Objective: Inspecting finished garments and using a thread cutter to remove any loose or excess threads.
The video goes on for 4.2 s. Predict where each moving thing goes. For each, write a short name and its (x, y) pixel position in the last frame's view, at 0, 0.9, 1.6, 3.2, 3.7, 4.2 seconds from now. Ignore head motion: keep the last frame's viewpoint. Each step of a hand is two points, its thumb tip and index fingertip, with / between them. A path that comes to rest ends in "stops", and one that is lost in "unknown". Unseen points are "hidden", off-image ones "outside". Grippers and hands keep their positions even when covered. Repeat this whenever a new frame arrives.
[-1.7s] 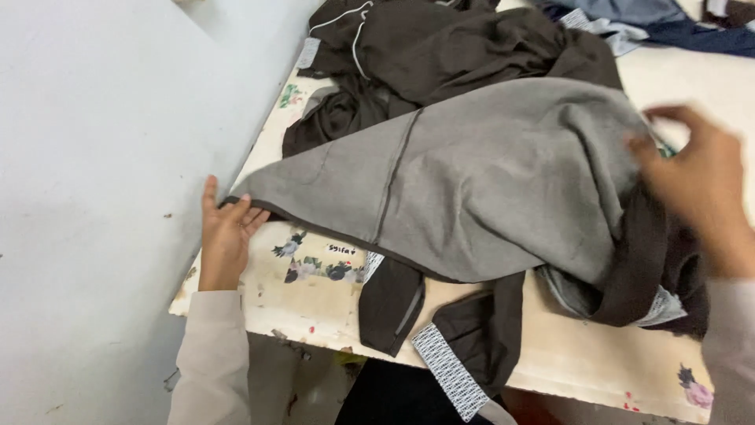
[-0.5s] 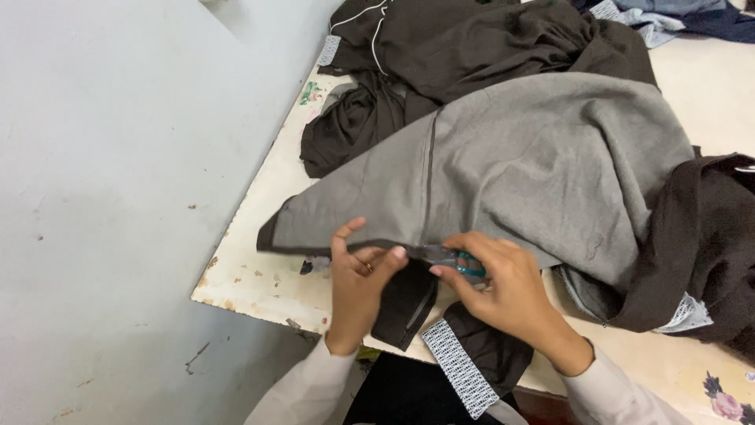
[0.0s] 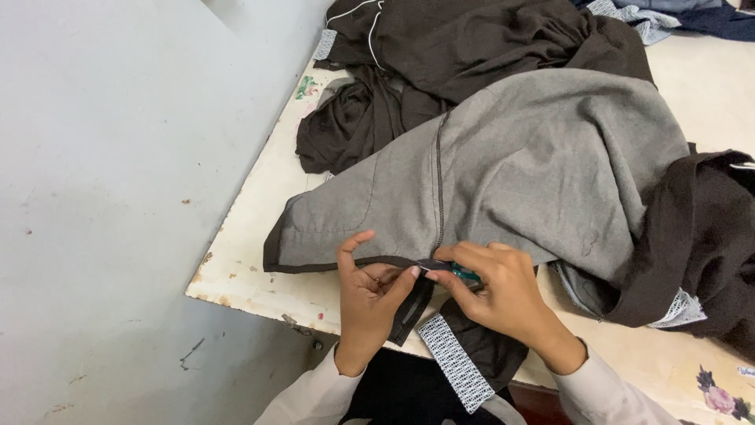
dark brown jacket with gray lining: (519, 177) (519, 176) (519, 174) hidden (620, 14) (524, 130)
teal thread cutter: (455, 272) (447, 284) (447, 287) hidden hidden outside
left hand: (413, 271)/(375, 234) (417, 290)/(374, 242) (404, 288)/(359, 240) unknown
right hand: (430, 275)/(435, 265) (429, 288)/(442, 278) (426, 293)/(438, 276) unknown

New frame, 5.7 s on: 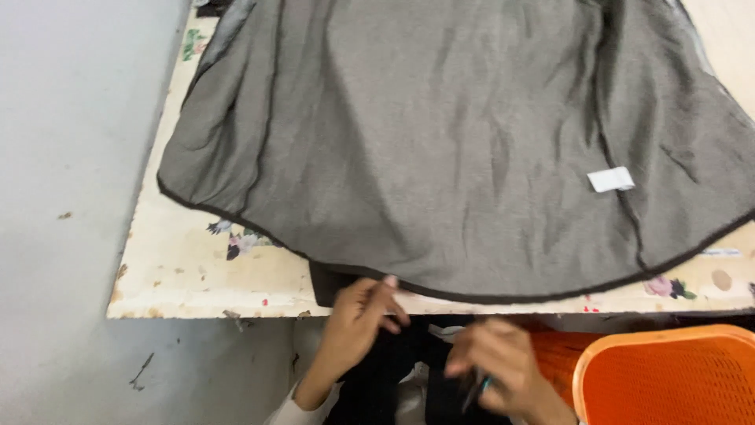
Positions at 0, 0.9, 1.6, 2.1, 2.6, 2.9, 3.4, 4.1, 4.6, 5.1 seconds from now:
dark brown jacket with gray lining: (442, 136) (428, 114) (426, 118) (426, 110) (419, 127) (380, 135) (377, 135) (365, 128) stops
teal thread cutter: (478, 387) (494, 342) (509, 334) (519, 329) (559, 241) (526, 265) (480, 204) (488, 243) (478, 241) (428, 199)
left hand: (393, 280)/(401, 306) (442, 261)/(449, 288) (432, 263)/(422, 314) (408, 269)/(388, 307) (308, 301)/(305, 297) (193, 285)/(131, 285) (431, 251)/(430, 221) (441, 204)/(427, 205) (419, 179)/(418, 193) (373, 135)/(391, 151)
right hand: (466, 370)/(451, 371) (496, 296)/(488, 288) (486, 317)/(476, 298) (478, 296)/(504, 306) (525, 220)/(510, 222) (503, 254)/(492, 247) (453, 205)/(452, 196) (468, 244)/(487, 232) (457, 237)/(471, 232) (408, 205)/(423, 192)

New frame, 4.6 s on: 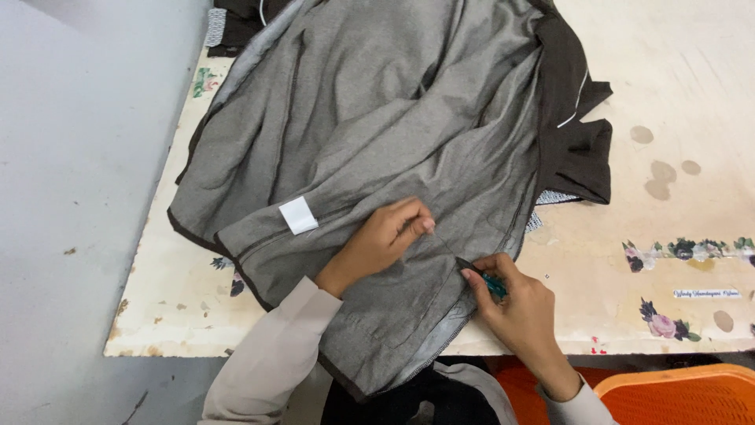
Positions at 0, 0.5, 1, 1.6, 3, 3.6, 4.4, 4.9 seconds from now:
dark brown jacket with gray lining: (377, 171) (377, 171) (377, 171) (377, 171) (380, 187) (382, 202) (376, 218) (364, 223)
teal thread cutter: (487, 280) (438, 239) (437, 239) (485, 297) (519, 340) (479, 339) (513, 369) (460, 384)
left hand: (431, 221)/(429, 233) (386, 178)/(403, 193) (354, 164)/(366, 188) (438, 247)/(446, 217) (470, 366)/(473, 290) (469, 395)/(465, 290) outside outside
right hand: (466, 275)/(479, 271) (418, 245)/(433, 231) (405, 253)/(428, 228) (462, 303)/(465, 279) (491, 335)/(488, 322) (479, 338)/(470, 325) (481, 377)/(500, 347) (460, 368)/(450, 368)

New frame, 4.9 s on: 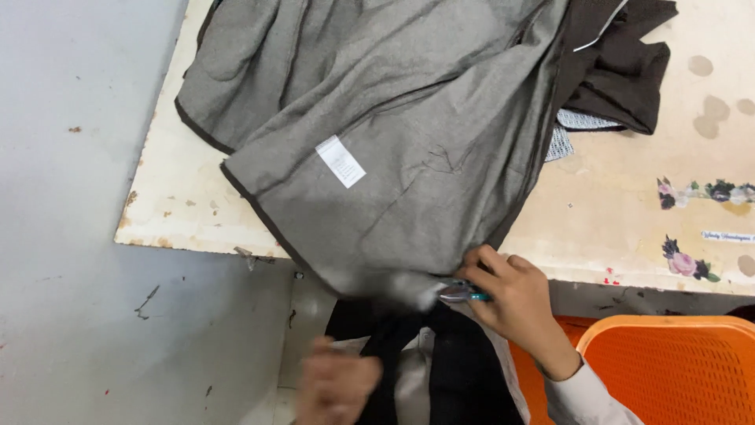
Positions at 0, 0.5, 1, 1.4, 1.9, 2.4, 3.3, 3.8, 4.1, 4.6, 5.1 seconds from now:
dark brown jacket with gray lining: (383, 124) (389, 116) (401, 83) (408, 63) (408, 58) (412, 57) (414, 74) (404, 91) (398, 88) (417, 92) (429, 69)
teal thread cutter: (466, 293) (485, 292) (543, 258) (486, 250) (527, 229) (507, 226) (491, 275) (610, 171) (575, 159) (620, 189) (628, 210)
left hand: (327, 343)/(319, 366) (336, 316)/(303, 272) (433, 239)/(439, 223) (438, 232)/(423, 201) (441, 268)/(426, 237) (453, 265)/(434, 252) (446, 272)/(466, 238) (370, 374)/(377, 366) (386, 269)/(431, 225) (465, 144)/(460, 147) (377, 255)/(382, 212)
right hand: (468, 279)/(457, 278) (456, 291)/(463, 279) (512, 255)/(517, 250) (477, 247)/(439, 227) (466, 225)/(464, 207) (470, 216)/(467, 233) (454, 269)/(464, 283) (571, 162)/(582, 171) (553, 156)/(562, 141) (593, 187)/(605, 163) (584, 193)/(590, 181)

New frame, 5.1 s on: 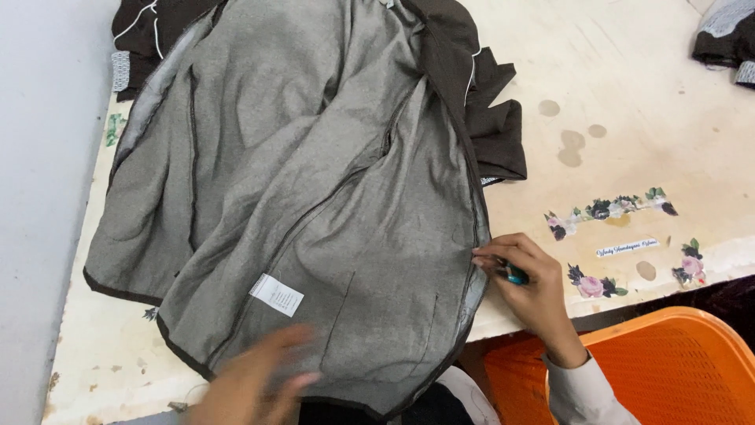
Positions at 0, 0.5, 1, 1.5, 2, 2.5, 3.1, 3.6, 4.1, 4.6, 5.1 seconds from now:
dark brown jacket with gray lining: (307, 195) (301, 195) (292, 192) (286, 194) (292, 182) (298, 180) (306, 179) (302, 187) (300, 191) (296, 195) (296, 200)
teal thread cutter: (511, 272) (503, 266) (523, 261) (553, 211) (520, 230) (619, 178) (557, 270) (529, 268) (584, 339) (517, 318) (541, 348)
left hand: (306, 379)/(304, 330) (479, 310)/(484, 220) (463, 324)/(470, 218) (454, 329)/(468, 215) (493, 272)/(496, 200) (493, 273)/(495, 183) (497, 308)/(501, 205) (486, 316)/(494, 219) (477, 317)/(491, 219) (486, 336)/(487, 278) (487, 365)/(482, 260)
right hand: (473, 263)/(472, 253) (482, 270)/(486, 253) (494, 247)/(492, 251) (544, 195)/(536, 190) (529, 238)/(526, 221) (592, 157)/(598, 178) (516, 264)/(509, 244) (503, 268)/(497, 264) (556, 313)/(548, 324) (511, 318)/(497, 292) (501, 340)/(497, 344)

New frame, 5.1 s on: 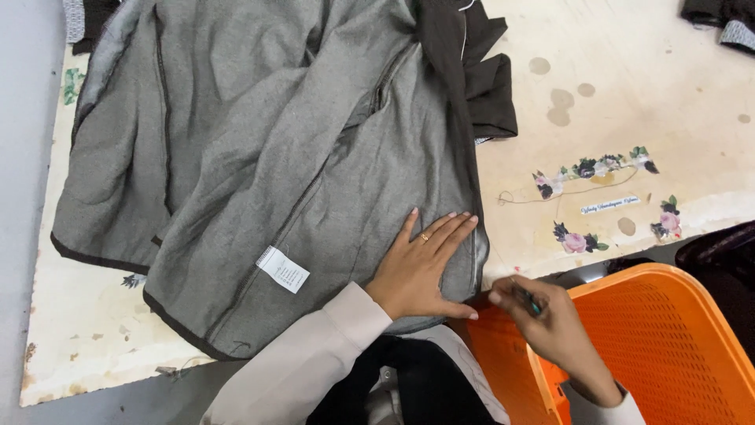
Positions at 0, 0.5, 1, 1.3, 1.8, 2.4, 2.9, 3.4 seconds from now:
dark brown jacket with gray lining: (283, 159) (296, 176) (295, 185) (292, 189) (291, 203) (286, 211) (281, 215) (277, 219)
teal thread cutter: (530, 302) (535, 350) (509, 280) (514, 293) (454, 312) (441, 322) (447, 339) (464, 351)
left hand: (478, 321)/(474, 219) (479, 296)/(493, 299) (430, 294)/(435, 301) (417, 291)/(435, 296) (423, 302)/(440, 292) (424, 305)/(422, 320) (420, 306)/(427, 307) (422, 310)/(419, 319)
right hand: (491, 296)/(487, 301) (491, 339)/(497, 349) (471, 282)/(490, 256) (481, 309)/(509, 274) (453, 313)/(472, 319) (438, 329)/(456, 325) (437, 345)/(458, 338) (446, 348)/(460, 333)

